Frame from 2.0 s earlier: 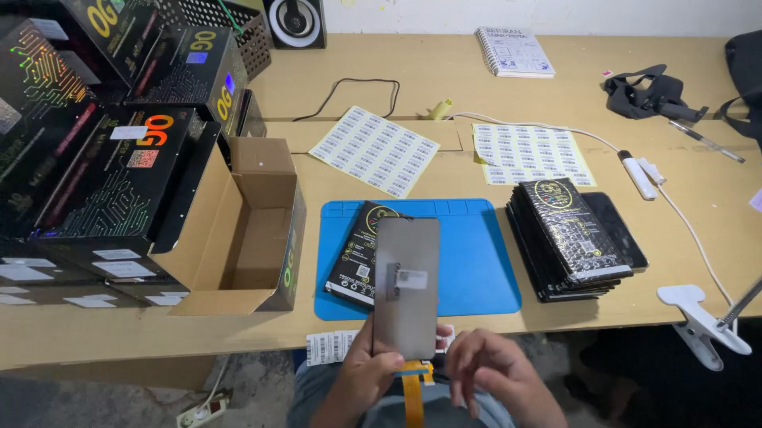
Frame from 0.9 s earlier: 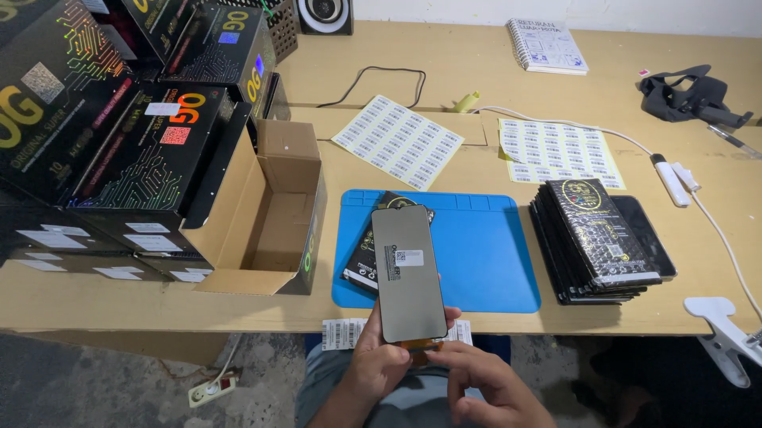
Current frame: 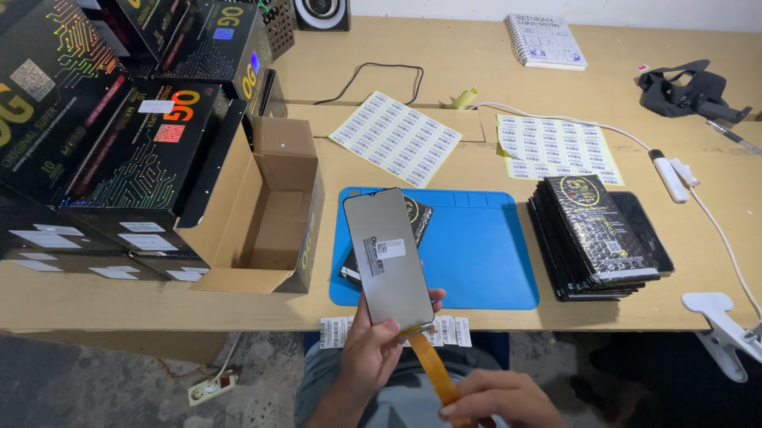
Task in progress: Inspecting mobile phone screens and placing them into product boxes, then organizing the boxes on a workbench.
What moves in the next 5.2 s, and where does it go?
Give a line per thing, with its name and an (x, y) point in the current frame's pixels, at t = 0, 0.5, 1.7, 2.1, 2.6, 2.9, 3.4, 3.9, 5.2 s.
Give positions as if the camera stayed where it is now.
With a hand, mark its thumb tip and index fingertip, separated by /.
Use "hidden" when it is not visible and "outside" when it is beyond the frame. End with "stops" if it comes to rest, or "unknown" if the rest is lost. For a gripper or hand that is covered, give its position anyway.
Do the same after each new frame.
phone screen with orange flex cable: (388, 260) (419, 289) (420, 291) (418, 288) (415, 286) (418, 294) (413, 283) (411, 268) (415, 272)
left hand: (399, 319)/(391, 264) (424, 354)/(413, 293) (425, 350)/(416, 294) (426, 348)/(422, 293) (423, 345)/(414, 292) (424, 350)/(419, 301) (420, 339)/(415, 293) (423, 315)/(401, 274) (437, 322)/(415, 274)
right hand: outside/(441, 414) (441, 369)/(430, 346) (449, 362)/(433, 347) (461, 339)/(450, 319) (442, 338)/(457, 275) (444, 339)/(451, 283) (443, 335)/(447, 286) (420, 333)/(447, 267) (419, 345)/(454, 273)

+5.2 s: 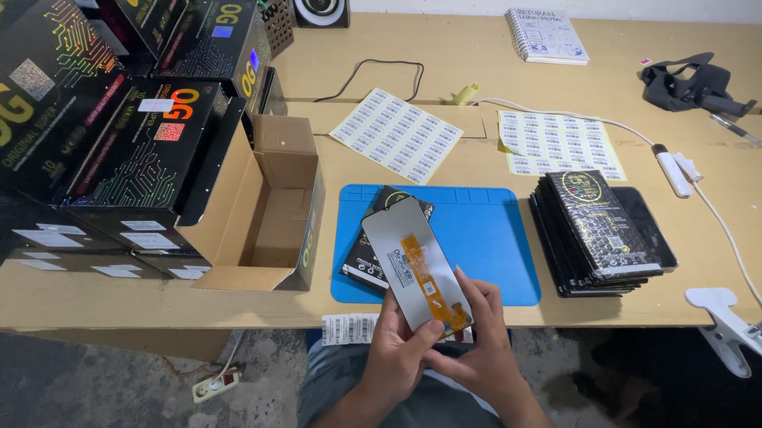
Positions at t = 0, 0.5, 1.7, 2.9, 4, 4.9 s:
phone screen with orange flex cable: (417, 270) (442, 282) (474, 335) (480, 265) (469, 326) (462, 281)
left hand: (439, 320)/(417, 272) (443, 335)/(446, 276) (463, 380)/(479, 324) (482, 357)/(489, 290) (466, 334)/(477, 322) (426, 358)/(457, 338)
right hand: (421, 343)/(456, 270) (470, 359)/(466, 336) (509, 311)/(494, 303) (475, 269)/(482, 217) (466, 313)/(442, 253) (472, 272)/(486, 221)

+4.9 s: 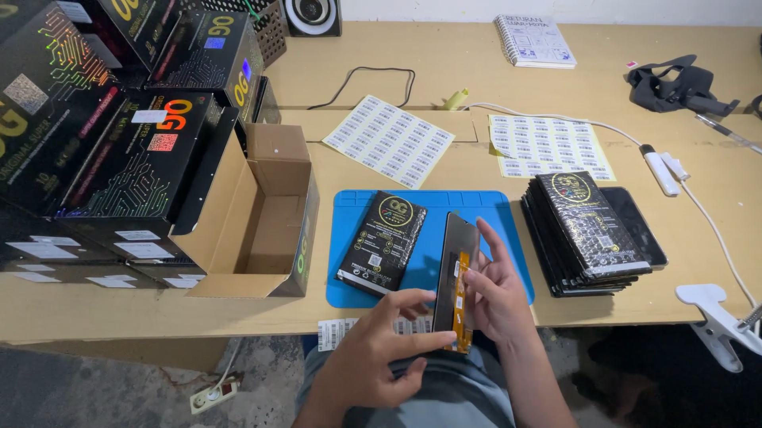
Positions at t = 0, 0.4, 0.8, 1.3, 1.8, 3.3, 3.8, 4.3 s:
phone screen with orange flex cable: (456, 282) (456, 279) (418, 256) (428, 265) (425, 245) (417, 268) (419, 273) (421, 285)
left hand: (421, 358)/(451, 337) (429, 338)/(436, 324) (375, 291)/(365, 310) (391, 316)/(395, 287) (389, 303)/(393, 278) (356, 283)/(353, 245) (360, 286)/(362, 249) (360, 297)/(368, 266)
right hand: (466, 273)/(479, 223) (474, 273)/(489, 222) (492, 258)/(487, 226) (492, 241)/(494, 238) (426, 386)/(425, 381) (483, 310)/(480, 308) (492, 297)/(485, 297) (494, 296)/(491, 290)

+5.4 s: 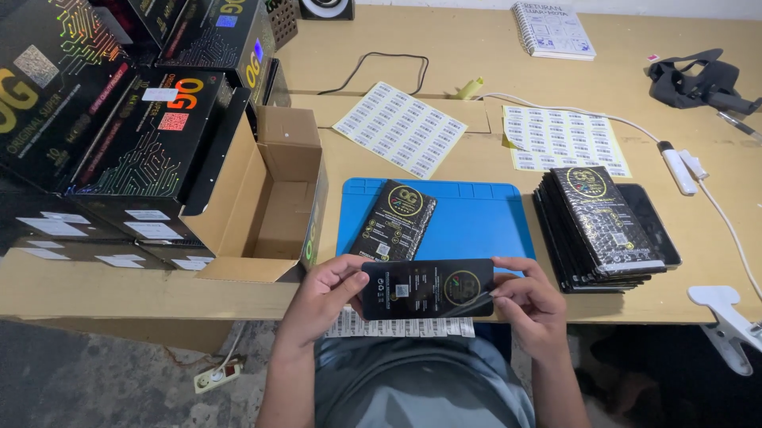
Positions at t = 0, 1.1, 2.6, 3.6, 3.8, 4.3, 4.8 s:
phone screen with orange flex cable: (427, 289) (435, 294) (409, 243) (422, 237) (439, 245) (452, 251) (449, 254)
left hand: (367, 275)/(380, 266) (378, 285)/(388, 281) (369, 284)/(363, 267) (395, 298)/(389, 238) (409, 297)/(413, 250) (440, 269)/(439, 253) (426, 261)/(428, 276)
right hand: (502, 294)/(496, 297) (516, 280)/(512, 282) (386, 356)/(370, 282) (435, 274)/(419, 250) (444, 264)/(436, 253) (447, 273)/(442, 268) (448, 277)/(442, 273)

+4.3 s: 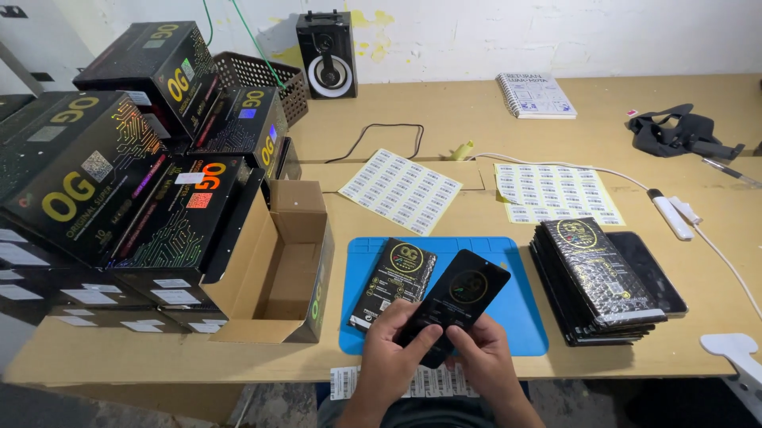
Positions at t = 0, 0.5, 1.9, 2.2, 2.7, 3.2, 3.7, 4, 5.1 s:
phone screen with orange flex cable: (452, 307) (450, 310) (454, 316) (432, 304) (406, 291) (412, 292) (418, 293) (438, 290) (389, 298)
left hand: (440, 326)/(439, 309) (426, 317)/(430, 333) (440, 348)/(449, 337) (426, 339)/(428, 329) (413, 332)/(413, 320) (418, 330)/(417, 313) (417, 332)/(418, 312) (425, 337)/(401, 293) (403, 374)/(405, 302)
right hand: (451, 329)/(446, 323) (452, 332)/(445, 329) (480, 305)/(447, 304) (469, 312)/(438, 302) (445, 340)/(429, 312) (432, 345)/(436, 291) (441, 346)/(430, 312) (446, 339)/(435, 312) (516, 427)/(490, 388)

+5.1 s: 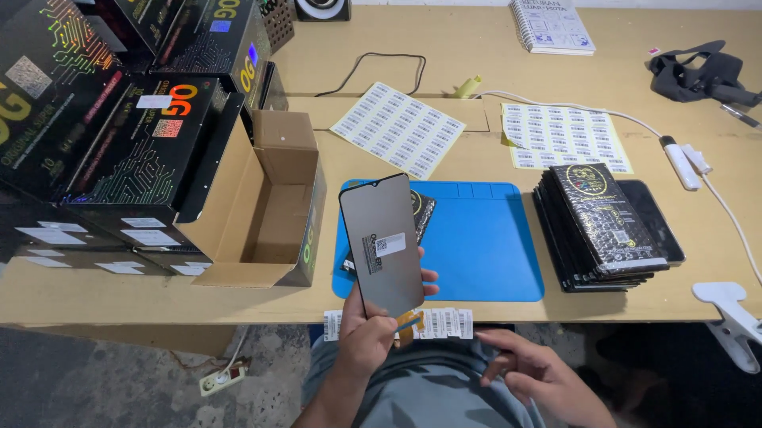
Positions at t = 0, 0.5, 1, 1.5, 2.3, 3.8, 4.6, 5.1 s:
phone screen with orange flex cable: (382, 246) (410, 255) (446, 280) (445, 278) (434, 275) (525, 326) (542, 319) (563, 323)
black OG bubble sleeve: (419, 219) (419, 219) (419, 219) (419, 219) (419, 219) (419, 219) (418, 283) (416, 299)
small white barcode sticker: (466, 323) (506, 354) (462, 267) (462, 263) (442, 251) hidden hidden hidden
left hand: (396, 323)/(399, 250) (408, 326)/(422, 259) (432, 340)/(450, 291) (436, 329)/(458, 289) (422, 340)/(446, 278) (479, 363)/(517, 315) (415, 321)/(427, 252) (407, 336)/(437, 264)
right hand: (505, 372)/(480, 335) (545, 382)/(517, 364) (457, 266)/(492, 284) (454, 267)/(494, 275) (530, 278)/(516, 286) (526, 338)/(528, 286) (546, 330)/(552, 279) (572, 332)/(573, 283)

